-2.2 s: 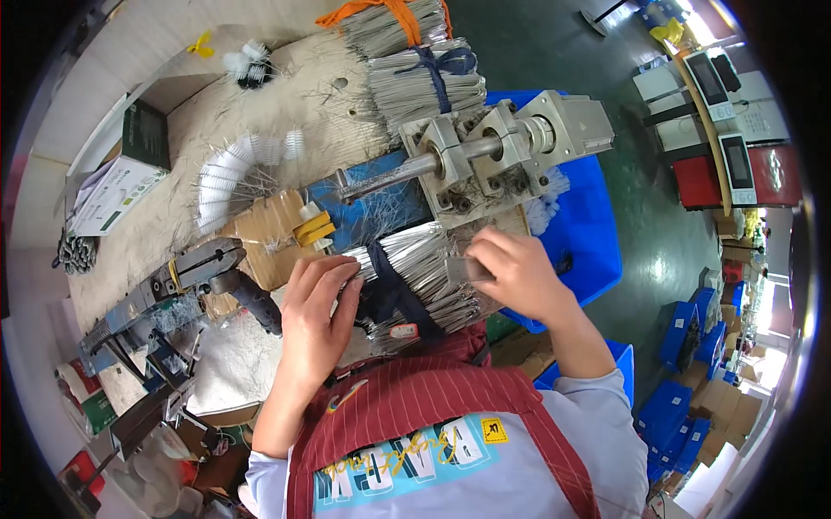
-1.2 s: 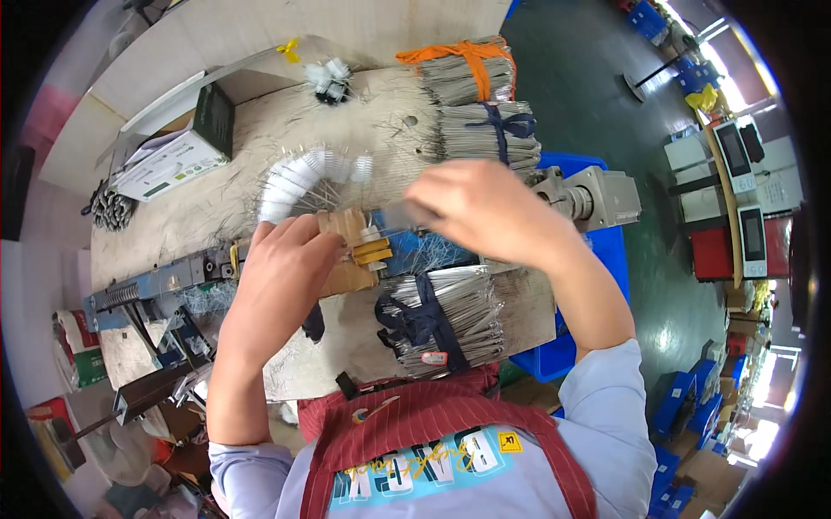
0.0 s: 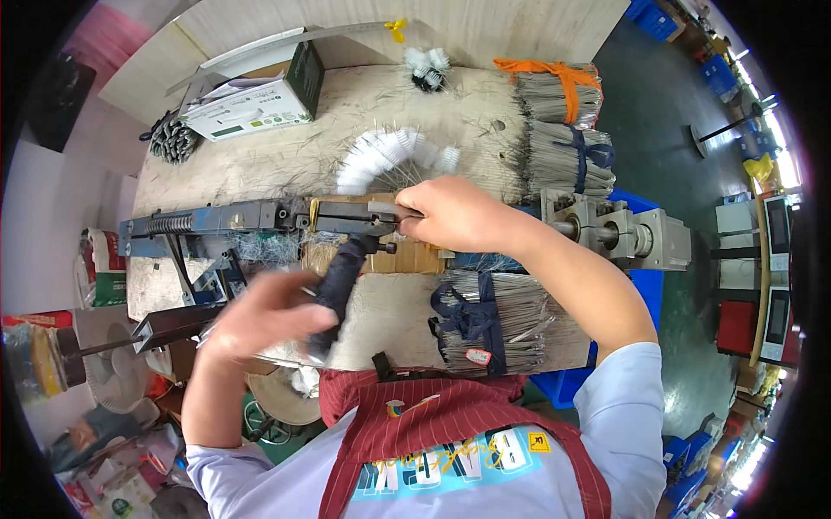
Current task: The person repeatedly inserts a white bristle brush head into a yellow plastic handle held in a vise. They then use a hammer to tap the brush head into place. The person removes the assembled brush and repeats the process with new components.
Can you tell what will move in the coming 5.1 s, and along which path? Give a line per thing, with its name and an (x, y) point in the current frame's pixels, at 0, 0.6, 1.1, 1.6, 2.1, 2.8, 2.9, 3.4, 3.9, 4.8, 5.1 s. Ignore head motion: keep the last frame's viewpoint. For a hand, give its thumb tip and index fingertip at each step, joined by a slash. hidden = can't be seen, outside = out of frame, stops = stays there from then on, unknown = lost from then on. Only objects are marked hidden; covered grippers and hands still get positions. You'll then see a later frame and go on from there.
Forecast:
flat metal blade: (388, 208) (392, 296) (459, 238) (519, 278) (475, 252) (441, 204) (440, 204) (442, 203) (428, 234) (449, 213) (470, 287)
yellow grooved guide block: (443, 241) (443, 241) (451, 252) (500, 292) (457, 254) (449, 224) (448, 225) (449, 230) (424, 223) (444, 238) (448, 247)
vise clamp with cloth-wrapped lever: (341, 279) (382, 275) stops
folded wire brush stem: (429, 223) (459, 223) stops
tuft of white bristles: hidden hidden (273, 292) (340, 262) (436, 222) (432, 224) (431, 225) (435, 230) (423, 222) (434, 223) (434, 223)
left hand: (331, 312)/(325, 295) (408, 317)/(385, 287) (272, 293)/(287, 299) (323, 314)/(337, 329) (436, 227)/(453, 244) (428, 231)/(447, 249) (427, 231)/(446, 248) (404, 222)/(446, 222) (369, 233)/(422, 223) (446, 250)/(451, 235) (390, 329)/(406, 324)
right hand: (405, 227)/(414, 219) (394, 305)/(412, 286) (467, 251)/(465, 232) (510, 290)/(507, 268) (491, 254)/(486, 230) (452, 222)/(461, 212) (451, 225)/(459, 213) (459, 210)/(468, 190) (449, 247)/(459, 237) (486, 248)/(475, 217) (482, 301)/(474, 273)

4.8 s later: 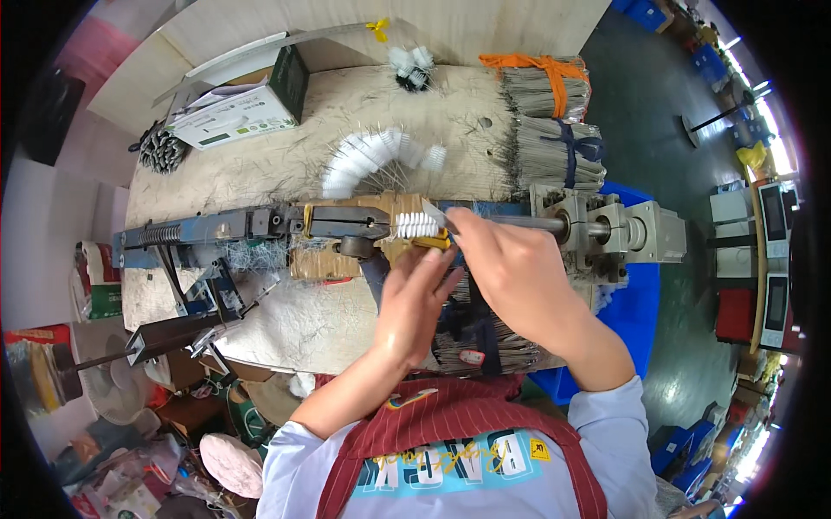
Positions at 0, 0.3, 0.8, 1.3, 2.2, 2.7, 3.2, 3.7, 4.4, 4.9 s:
flat metal blade: (435, 214) (459, 289) (450, 266) (440, 242) (484, 256) (556, 310) (553, 308) (619, 312) (439, 233) (385, 215)
vise clamp with cloth-wrapped lever: (374, 274) (374, 274) (389, 280) (374, 275) (375, 280) (375, 280) (375, 280) (375, 280) (375, 280) (355, 268)
folded wire brush stem: hidden hidden hidden hidden hidden hidden hidden (539, 308) (411, 218) (385, 226)
left hand: (433, 252)/(439, 236) (381, 333)/(397, 326) (223, 378)/(224, 380) (402, 331)/(406, 311) (414, 273)/(415, 240) (419, 291)/(423, 264) (445, 307)/(452, 289) (475, 318)/(480, 295) (399, 235)/(385, 237) (368, 282)/(357, 276)
right hand: (473, 248)/(461, 218) (472, 302)/(463, 274) (384, 319)/(403, 295) (464, 247)/(460, 231) (497, 277)/(507, 263) (551, 319)/(561, 308) (553, 315)/(557, 307) (599, 305)/(608, 292) (467, 227)/(466, 213) (391, 235)/(403, 227)

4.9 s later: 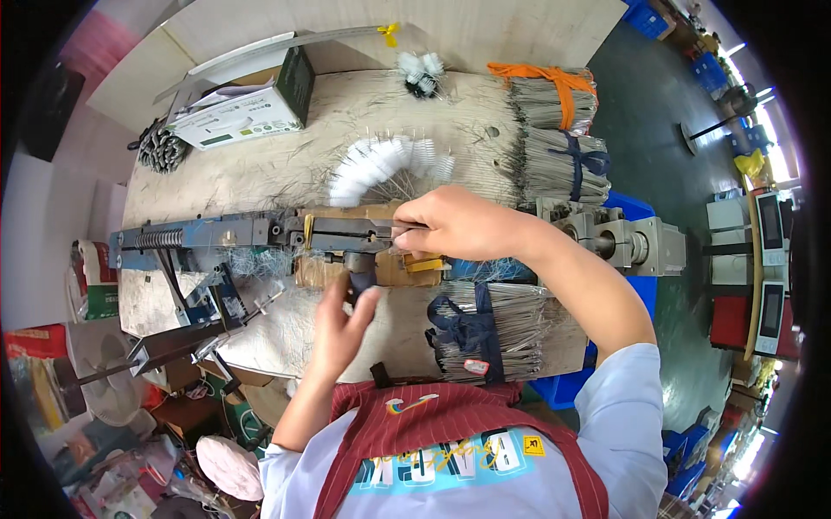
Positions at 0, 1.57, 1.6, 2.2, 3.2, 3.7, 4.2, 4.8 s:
flat metal blade: (396, 224) (389, 310) (391, 308) (420, 234) (382, 223) (376, 244) (383, 316) (450, 273)
yellow grooved guide block: (423, 262) (423, 262) (423, 262) (423, 262) (423, 262) (423, 262) (423, 262) (436, 280)
vise clamp with cloth-wrapped lever: (362, 276) (377, 284) (377, 282) (376, 288) (440, 285) (400, 287) (372, 289) (376, 291)
folded wire brush stem: (393, 235) (455, 241) (455, 241) (414, 243) (401, 236) (422, 239) (450, 244) (450, 244)
left hand: (374, 291)/(363, 284) (399, 317)/(375, 295) (398, 316)/(372, 293) (402, 295)/(389, 284) (430, 325)/(425, 312) (412, 306)/(403, 313) (396, 326)/(375, 299) (266, 306)/(279, 310)
right hand: (402, 245)/(413, 238) (398, 318)/(407, 299) (400, 316)/(408, 298) (448, 240)/(459, 236) (396, 247)/(398, 239) (408, 243)/(414, 228) (396, 328)/(404, 305) (456, 275)/(457, 267)

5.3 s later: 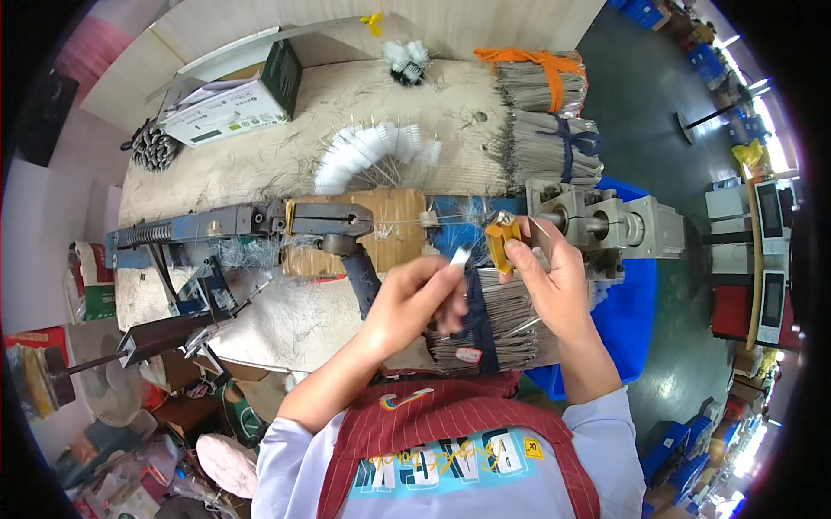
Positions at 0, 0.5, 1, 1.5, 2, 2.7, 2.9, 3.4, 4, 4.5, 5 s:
flat metal blade: (540, 237) (449, 258) (424, 199) (419, 198) (452, 188) (408, 220) (397, 227) (425, 217) (433, 203) (439, 305) (444, 266)
yellow grooved guide block: (501, 243) (464, 230) (430, 219) (433, 223) (407, 222) (402, 222) (403, 218) (402, 219) (427, 235) stops
vise clamp with cloth-wrapped lever: (362, 276) (362, 276) (362, 276) (362, 276) (362, 276) (362, 276) (362, 276) (362, 276) (362, 276) (362, 276) (401, 280)
tuft of white bristles: (460, 257) (415, 221) (414, 219) (415, 221) (407, 226) (404, 224) (404, 217) (403, 222) (415, 219) stops
left hand: (452, 265)/(456, 291) (412, 227)/(430, 240) (409, 230)/(430, 248) (407, 228)/(427, 230) (355, 227)/(407, 217) (357, 233)/(404, 222) (355, 233)/(405, 222) (361, 232)/(410, 224) (432, 255)/(434, 234) (225, 372)/(247, 376) (232, 382)/(229, 387)
right hand: (509, 245)/(503, 227) (470, 243)/(469, 229) (435, 217)/(445, 206) (431, 223)/(441, 212) (479, 218)/(464, 197) (433, 247)/(438, 234) (437, 229)/(444, 213) (455, 243)/(447, 209) (469, 246)/(460, 205) (432, 322)/(437, 301) (416, 333)/(431, 294)

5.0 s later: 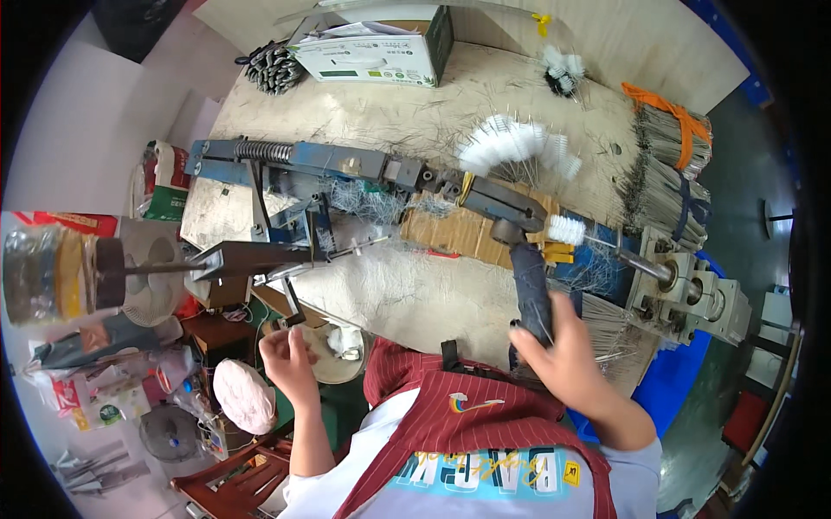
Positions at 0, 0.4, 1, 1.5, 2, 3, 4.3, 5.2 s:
flat metal blade: (562, 281) (579, 250) (616, 305) (634, 338) (654, 301) (527, 204) (476, 290) (589, 302)
yellow grooved guide block: (558, 252) (558, 252) (558, 252) (558, 252) (558, 252) (558, 252) (558, 252) (569, 305)
vise clamp with cloth-wrapped lever: (530, 283) (501, 259) (522, 261) (522, 261) (522, 261) (492, 259) (482, 265) (501, 266)
folded wire brush stem: (584, 236) (567, 234) (556, 145) hidden hidden hidden hidden hidden
folded wire brush stem: hidden hidden hidden hidden (640, 300) (531, 217) (586, 240) (586, 240)
tuft of white bristles: (566, 230) (560, 231) (550, 145) hidden hidden hidden hidden hidden
left hand: (295, 327)/(288, 331) (461, 314)/(473, 291) (512, 296)/(528, 286) (525, 264)/(546, 244) (583, 300)/(590, 280) (492, 267)/(482, 259) (484, 305)/(472, 281) (378, 271)/(389, 287)
right hand: (514, 336)/(536, 303) (610, 259)/(611, 252) (559, 162)/(563, 162) (634, 352)/(644, 348) (656, 310)/(664, 295) (527, 226)/(534, 225) (488, 297)/(503, 284) (574, 308)/(576, 287)

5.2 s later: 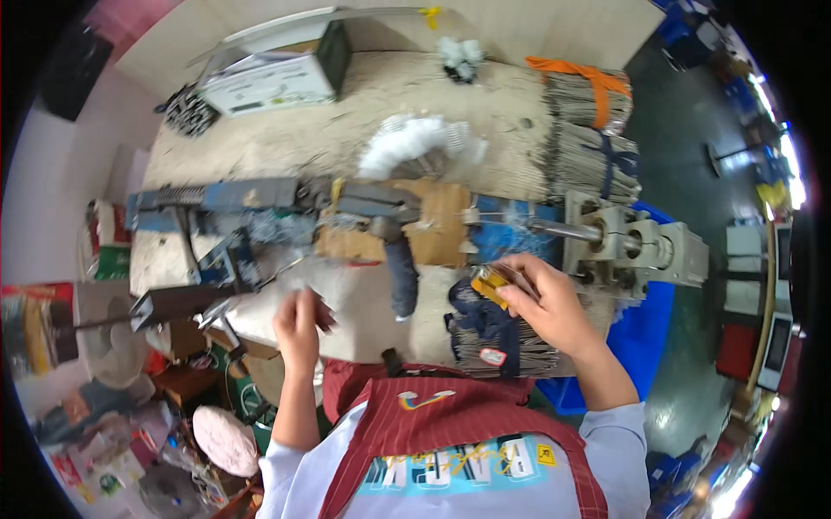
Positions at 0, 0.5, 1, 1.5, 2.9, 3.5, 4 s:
flat metal blade: (517, 279) (521, 231) (455, 191) (459, 191) (458, 189) (497, 202) (452, 217)
yellow grooved guide block: (491, 287) (501, 225) (466, 208) (472, 220) (469, 220) (452, 217) (448, 212)
tuft of white bristles: (304, 288) (461, 212) (452, 214) (455, 222) (455, 223) (449, 222) (450, 212)
left hand: (305, 291)/(320, 304) (457, 215)/(475, 239) (451, 221)/(470, 241) (451, 224)/(478, 229) (423, 232)/(466, 220) (392, 220)/(451, 213) (401, 222)/(452, 215)
right hand: (502, 289)/(501, 267) (527, 232)/(524, 209) (478, 200)/(480, 193) (476, 216)/(482, 205) (474, 217)/(488, 209) (513, 213)/(508, 199) (493, 225)/(502, 217)

